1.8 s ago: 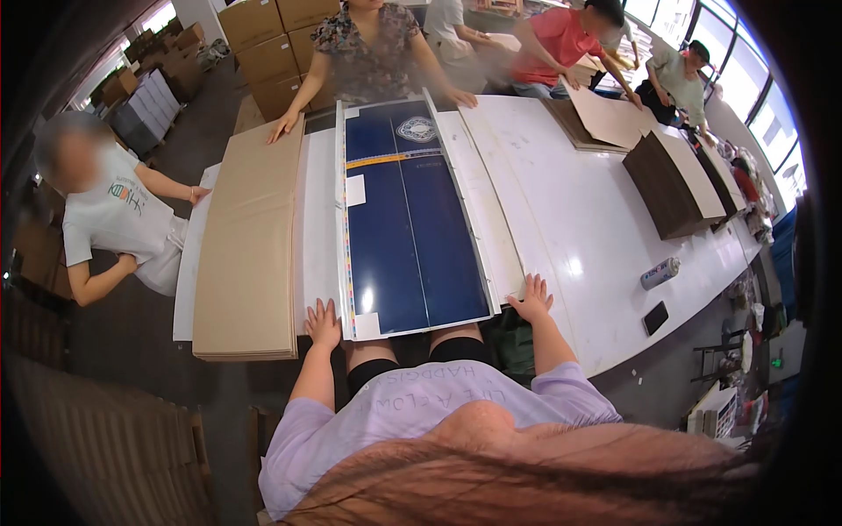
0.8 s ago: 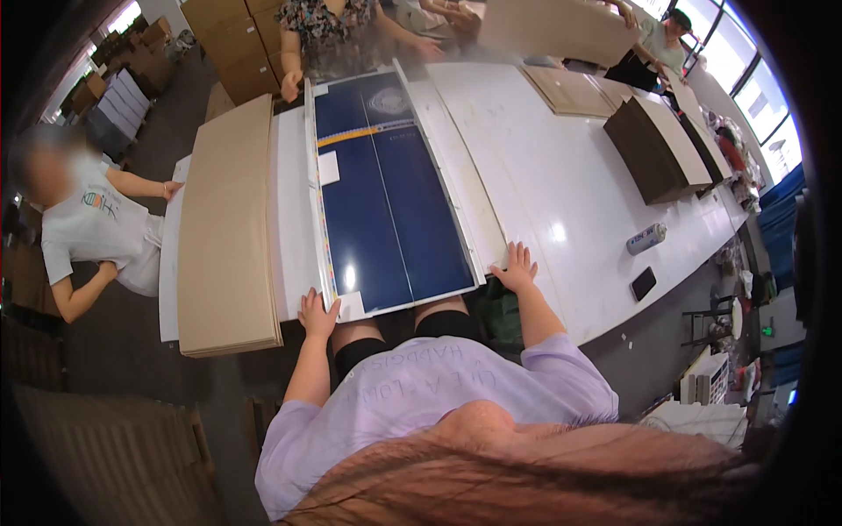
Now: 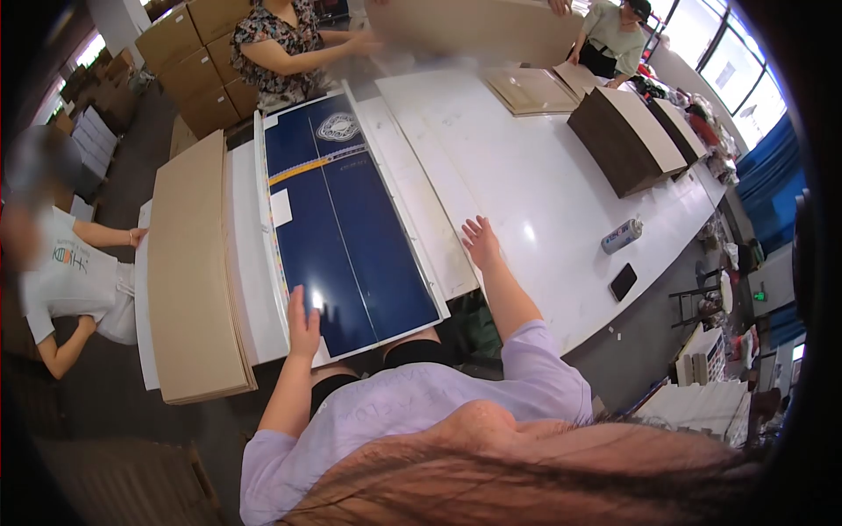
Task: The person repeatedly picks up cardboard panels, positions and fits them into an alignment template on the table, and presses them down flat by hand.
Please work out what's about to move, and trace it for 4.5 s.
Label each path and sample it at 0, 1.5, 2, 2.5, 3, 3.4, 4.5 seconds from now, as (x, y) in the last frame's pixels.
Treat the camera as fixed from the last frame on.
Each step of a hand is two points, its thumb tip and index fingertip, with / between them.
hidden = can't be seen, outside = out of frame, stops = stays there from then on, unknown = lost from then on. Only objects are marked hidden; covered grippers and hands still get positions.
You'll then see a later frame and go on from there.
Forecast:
left hand: (314, 310)/(300, 289) (340, 343)/(343, 326) (353, 338)/(357, 323) (349, 344)/(353, 328) (357, 340)/(362, 326) (370, 342)/(374, 328) (369, 353)/(373, 339)
right hand: (485, 218)/(476, 216) (479, 241)/(478, 237) (479, 242)/(477, 236) (492, 242)/(484, 238) (496, 241)/(488, 238) (491, 270)/(497, 256) unknown

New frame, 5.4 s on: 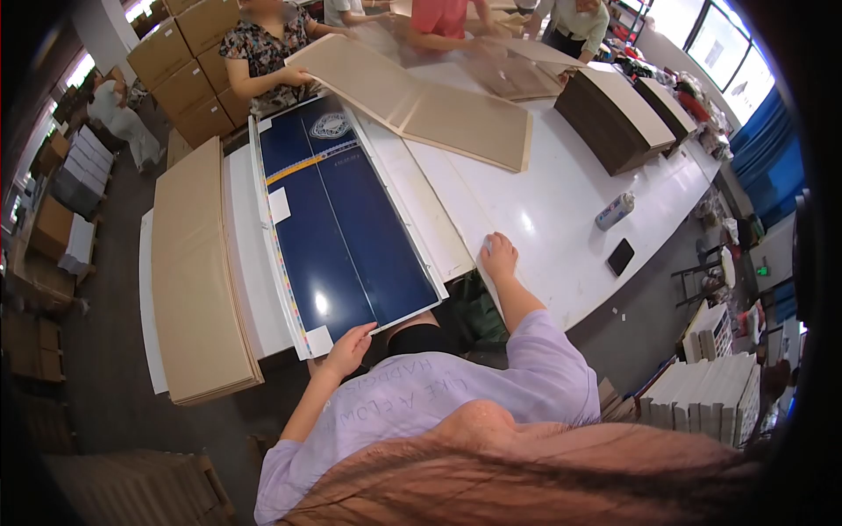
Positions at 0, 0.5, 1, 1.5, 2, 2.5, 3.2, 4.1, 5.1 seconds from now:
brown cardboard panel: (410, 107) (382, 121) (341, 161) (319, 166) (312, 199) (316, 208) (318, 211) (317, 202) (317, 202)
left hand: (370, 338)/(373, 324) (359, 339)/(363, 326) (387, 250)/(388, 243) (317, 268)/(325, 250) (297, 317)/(286, 301) (302, 322)/(300, 311) (303, 321)/(297, 313) unknown
right hand: (485, 248)/(491, 235) (509, 188)/(518, 175) (425, 260)/(420, 255) (392, 262)/(392, 249) (415, 250)/(412, 247) (420, 265)/(408, 245) (409, 259)/(410, 239) unknown

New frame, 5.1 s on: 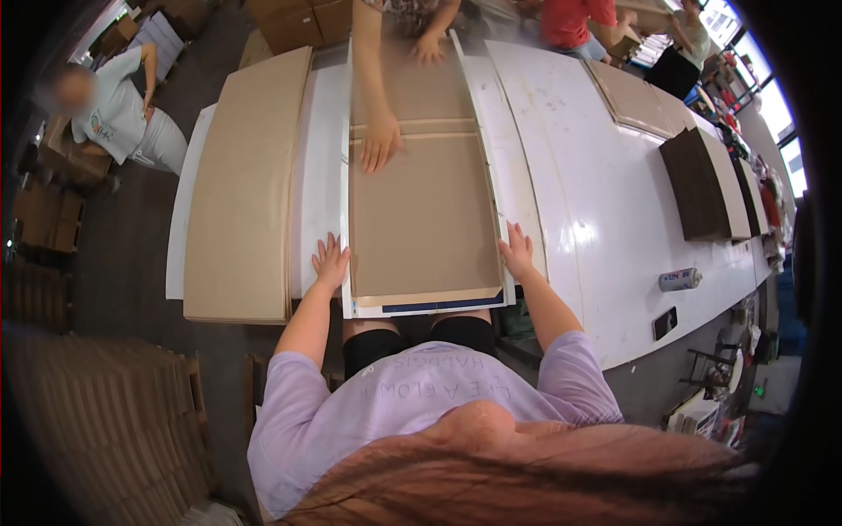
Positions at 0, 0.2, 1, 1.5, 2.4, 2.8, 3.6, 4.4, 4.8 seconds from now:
brown cardboard panel: (418, 158) (418, 158) (418, 158) (418, 158) (422, 163) (428, 136) (429, 127) (403, 130) (404, 132)

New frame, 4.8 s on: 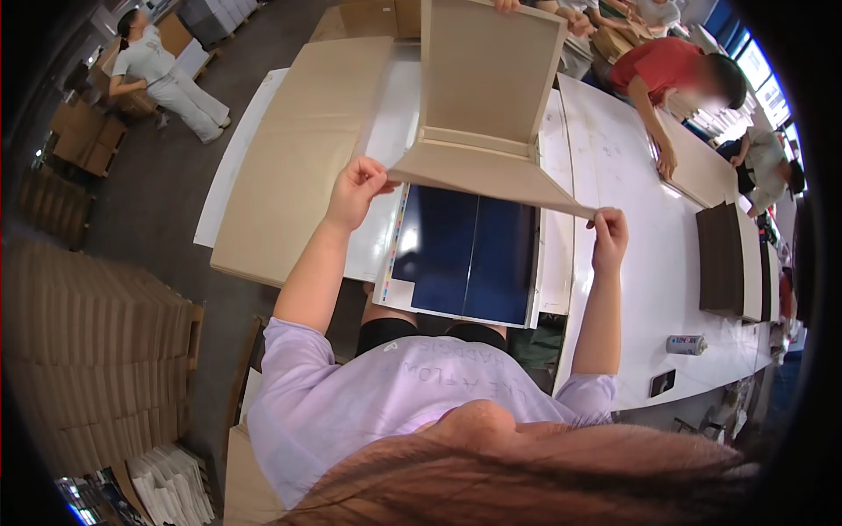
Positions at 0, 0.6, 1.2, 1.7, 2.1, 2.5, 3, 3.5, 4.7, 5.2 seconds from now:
brown cardboard panel: (479, 145) (483, 109) (484, 99) (490, 103) (485, 104) (496, 97) (492, 120) (489, 165) (473, 171) (480, 165)
left hand: (382, 175)/(376, 175) (391, 97)/(385, 98) (404, 101)/(400, 92) (421, 112)/(413, 107) (398, 114)/(390, 108) (508, 131)/(520, 112) (481, 145)/(473, 139) (424, 240)/(431, 220) (476, 272)/(489, 257) (475, 282)/(487, 270)
right hand: (595, 216)/(599, 216) (485, 118)/(487, 104) (474, 110)/(489, 109) (477, 115)/(492, 114) (533, 132)/(533, 118) (532, 128)/(538, 121) (590, 173)/(584, 165) (488, 285)/(484, 255) (575, 286)/(558, 289) (553, 314)/(580, 301)

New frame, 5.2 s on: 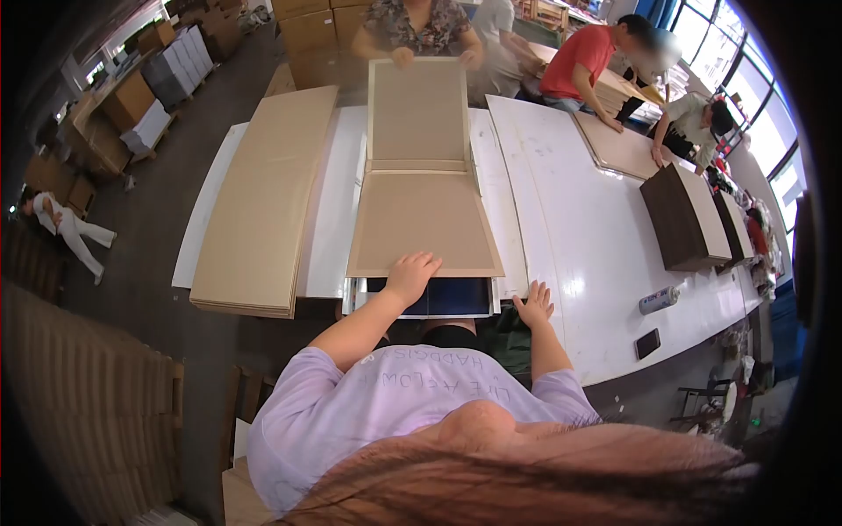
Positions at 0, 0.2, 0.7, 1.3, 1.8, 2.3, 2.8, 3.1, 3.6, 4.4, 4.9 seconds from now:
brown cardboard panel: (420, 178) (419, 176) (265, 139) (264, 192) stops
brown cardboard panel: (624, 149) (624, 149) (624, 149) (624, 149) (624, 149) (624, 149) (624, 149) (624, 149) (624, 149) (548, 169) (529, 162)
left hand: (430, 271)/(438, 259) (429, 269)/(437, 258) (248, 231)/(252, 227) (232, 286)/(234, 286) (235, 280)/(213, 280) (384, 280)/(380, 250) (384, 297)/(381, 270) (392, 295)/(389, 269) (394, 297)/(391, 272) (449, 286)/(450, 271) (527, 248)/(522, 233)

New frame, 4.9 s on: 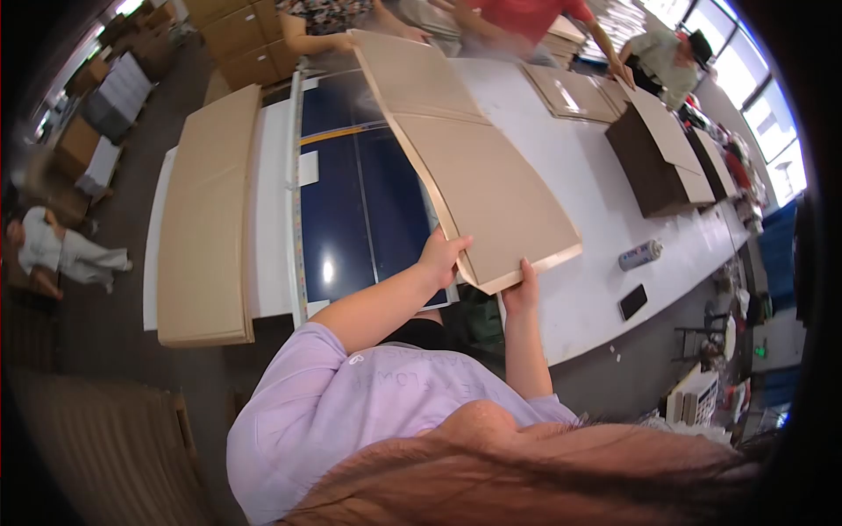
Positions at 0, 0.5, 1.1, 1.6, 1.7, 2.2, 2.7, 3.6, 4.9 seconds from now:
brown cardboard panel: (450, 138) (334, 168) (337, 181) (341, 185) (339, 185) (347, 175) (347, 175) (344, 191) (340, 146)
left hand: (470, 235)/(463, 216) (295, 271)/(296, 256) (303, 285)/(304, 259) (304, 281)/(302, 272) (303, 279)/(299, 267) (307, 270)/(293, 256) (296, 272)/(283, 257) (292, 318)/(279, 293) (245, 216)/(236, 212)
right hand: (528, 259)/(522, 246) (446, 268)/(453, 240) (442, 286)/(430, 253) (436, 275)/(437, 269) (432, 266)/(432, 258) (433, 249)/(441, 227) (424, 251)/(430, 228) (372, 303)/(374, 301) (452, 185)/(455, 178)

